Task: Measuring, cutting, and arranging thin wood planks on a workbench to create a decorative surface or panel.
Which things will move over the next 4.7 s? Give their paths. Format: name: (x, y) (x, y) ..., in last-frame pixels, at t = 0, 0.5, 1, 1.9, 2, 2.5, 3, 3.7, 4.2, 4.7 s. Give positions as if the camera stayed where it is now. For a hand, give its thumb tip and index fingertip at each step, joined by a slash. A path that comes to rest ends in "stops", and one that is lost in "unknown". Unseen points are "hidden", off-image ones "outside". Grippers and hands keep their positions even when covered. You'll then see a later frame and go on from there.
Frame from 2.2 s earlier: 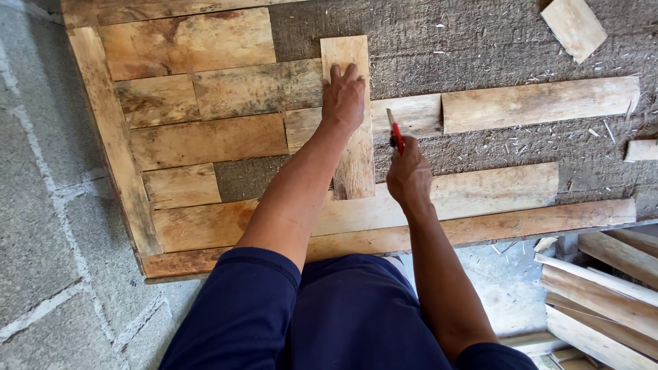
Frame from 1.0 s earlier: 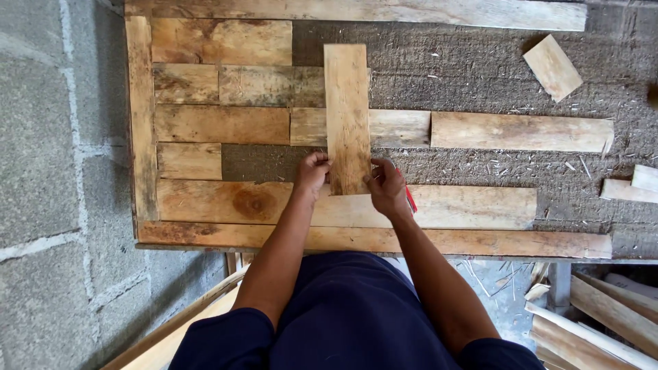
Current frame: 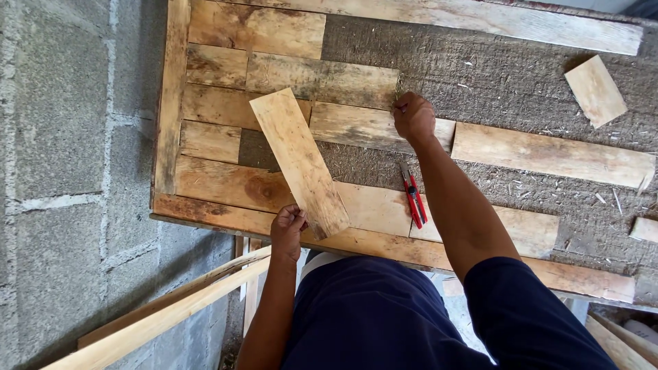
red utility knife: (413, 197) (413, 197) (413, 197) (425, 174) (427, 169) (402, 118) (396, 115) (395, 113) (400, 115) (405, 127)
short wide tan plank: (300, 163) (302, 163) (308, 164) (323, 151) stops
left hand: (304, 212)/(302, 209) (304, 213)/(302, 209) (312, 210)/(310, 206) (385, 134)/(390, 110) (388, 133)/(392, 107) (387, 129)/(392, 105) (385, 128)/(393, 103) (375, 126)/(391, 103) stops
right hand: (397, 110)/(397, 107) (403, 101)/(406, 100) (417, 97)/(420, 92) (419, 186)/(427, 188) (420, 184)/(428, 186) (402, 145)/(405, 126) (399, 149)/(406, 118) (397, 147)/(398, 119) (400, 139)/(410, 117) (404, 146)/(409, 140)

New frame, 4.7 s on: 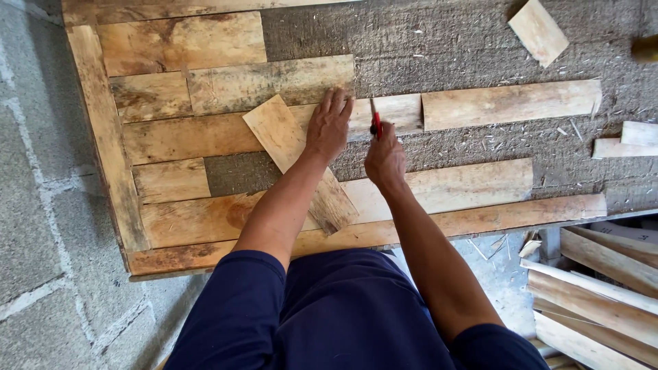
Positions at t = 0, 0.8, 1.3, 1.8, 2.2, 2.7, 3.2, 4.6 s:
red utility knife: (375, 121) (380, 206) stops
short wide tan plank: (293, 156) (302, 169) (297, 158) (351, 146) (383, 134) (424, 72) stops
left hand: (338, 124)/(349, 97) (286, 169)/(269, 170) (286, 173)/(279, 172) (337, 170)/(331, 169) (371, 164)/(369, 159) (339, 134)/(337, 112) (339, 122)/(343, 97) (357, 121)/(348, 96)
right hand: (378, 136)/(381, 129) (386, 218)/(394, 203) (331, 230)/(348, 180) (361, 194)/(369, 144) (400, 172)/(396, 123) (434, 105)/(426, 53) (430, 97)/(420, 47) (501, 65)/(509, 62)

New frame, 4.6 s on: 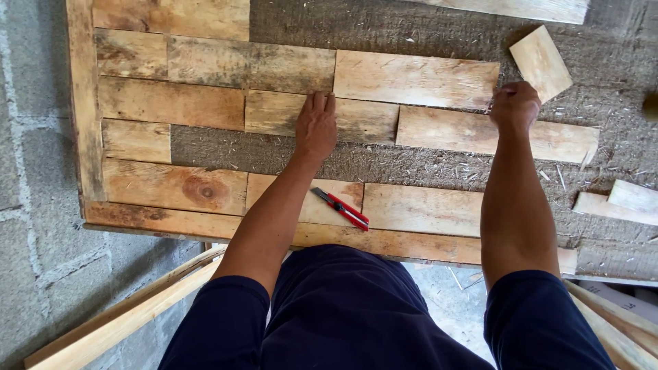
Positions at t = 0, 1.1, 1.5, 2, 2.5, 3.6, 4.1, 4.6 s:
left hand: (334, 119)/(329, 93) (326, 115)/(331, 91) (328, 118)/(333, 97) (323, 114)/(331, 99) (340, 116)/(335, 88) (407, 134)/(398, 95) stops
right hand: (498, 92)/(508, 90) (493, 95)/(498, 96) (493, 97)/(499, 98) (494, 97)/(497, 96) (524, 112)/(526, 107) (498, 160)/(513, 115) (499, 157)/(510, 115) (499, 158)/(508, 117)

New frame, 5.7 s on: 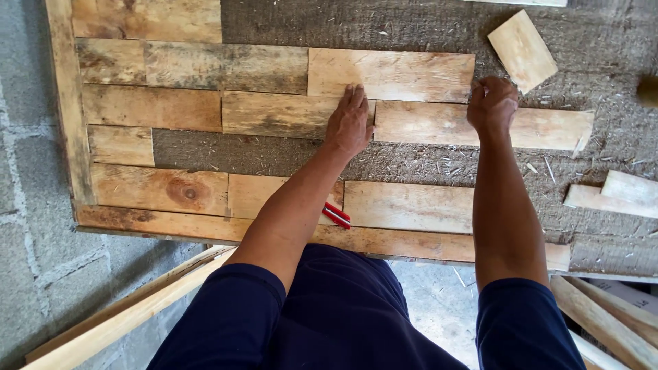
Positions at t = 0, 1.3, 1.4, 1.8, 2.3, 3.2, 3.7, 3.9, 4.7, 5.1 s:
red utility knife: (335, 215) (335, 215) (335, 215) (335, 215) (325, 218) (297, 224) (348, 201) (372, 200) (344, 224) (344, 224)
left hand: (374, 127)/(362, 91) (373, 128)/(361, 89) (372, 128)/(360, 90) (364, 119)/(359, 89) (318, 221)/(311, 219) (270, 269)/(256, 251) (271, 265)/(258, 246) (276, 265)/(260, 246) (326, 262)/(306, 240) (325, 261)/(307, 240)
right hand: (478, 86)/(478, 86) (481, 84)/(479, 85) (488, 82)/(483, 85) (465, 147)/(467, 147) (357, 232)/(357, 226) (307, 233)/(305, 224) (359, 212)/(363, 212) (385, 213)/(387, 209) (593, 218)/(617, 228) (638, 221)/(639, 233)

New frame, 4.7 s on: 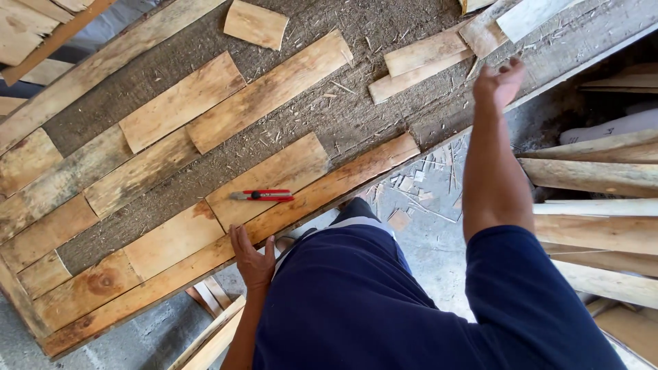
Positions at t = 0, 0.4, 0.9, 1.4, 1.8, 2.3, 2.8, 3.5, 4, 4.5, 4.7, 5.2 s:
whitish thin plank: (535, 14) (557, 17) (549, 19) (563, 20) (535, 15) (481, 4) (481, 4) (481, 4) hidden hidden hidden hidden
long dark-stained plank: (485, 31) (485, 31) (485, 31) (485, 31) (485, 31) (546, 7) (563, 3) (363, 131) (197, 191) (129, 247) (125, 250) (163, 239)
left hand: (271, 236)/(241, 225) (273, 237)/(242, 225) (277, 236)/(246, 223) (278, 237)/(246, 224) (277, 238)/(245, 226) (275, 240)/(242, 228) (275, 240)/(241, 229) (262, 212)/(260, 206) (191, 225)/(197, 217) (128, 256)/(129, 246) (119, 265)/(119, 260) (137, 276)/(142, 274)
right hand: (484, 67)/(509, 60) (520, 42)/(536, 52) (516, 39)/(528, 46) (546, 46)/(548, 46) (512, 41)/(516, 43) (507, 55)/(524, 44) (505, 50)/(510, 57) (322, 158)/(323, 152) (221, 222)/(223, 220) (232, 225)/(197, 185) (226, 236)/(198, 191) (223, 237)/(187, 197)

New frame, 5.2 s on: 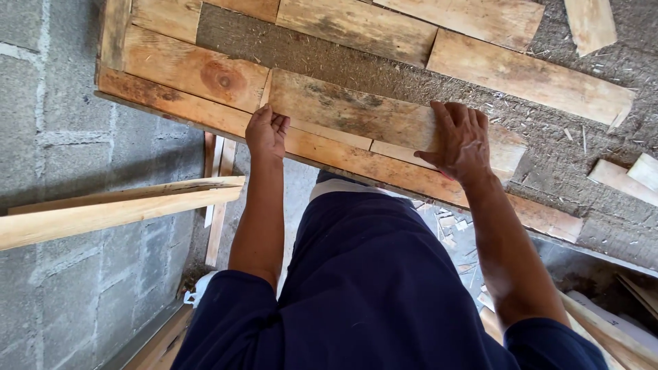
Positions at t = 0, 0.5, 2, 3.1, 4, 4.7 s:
long dark-stained plank: (396, 121) (302, 87) (228, 28) (254, 32) (276, 36) (418, 193)
left hand: (265, 105)/(269, 106) (226, 85)/(224, 85) (202, 64)/(199, 46) (205, 58)/(202, 43) (204, 57)/(195, 37) (298, 108)/(303, 104)
right hand: (416, 161)/(434, 101) (360, 131)/(363, 79) (322, 91)/(328, 44) (328, 93)/(335, 46) (338, 83)/(338, 52) (420, 210)/(440, 187)

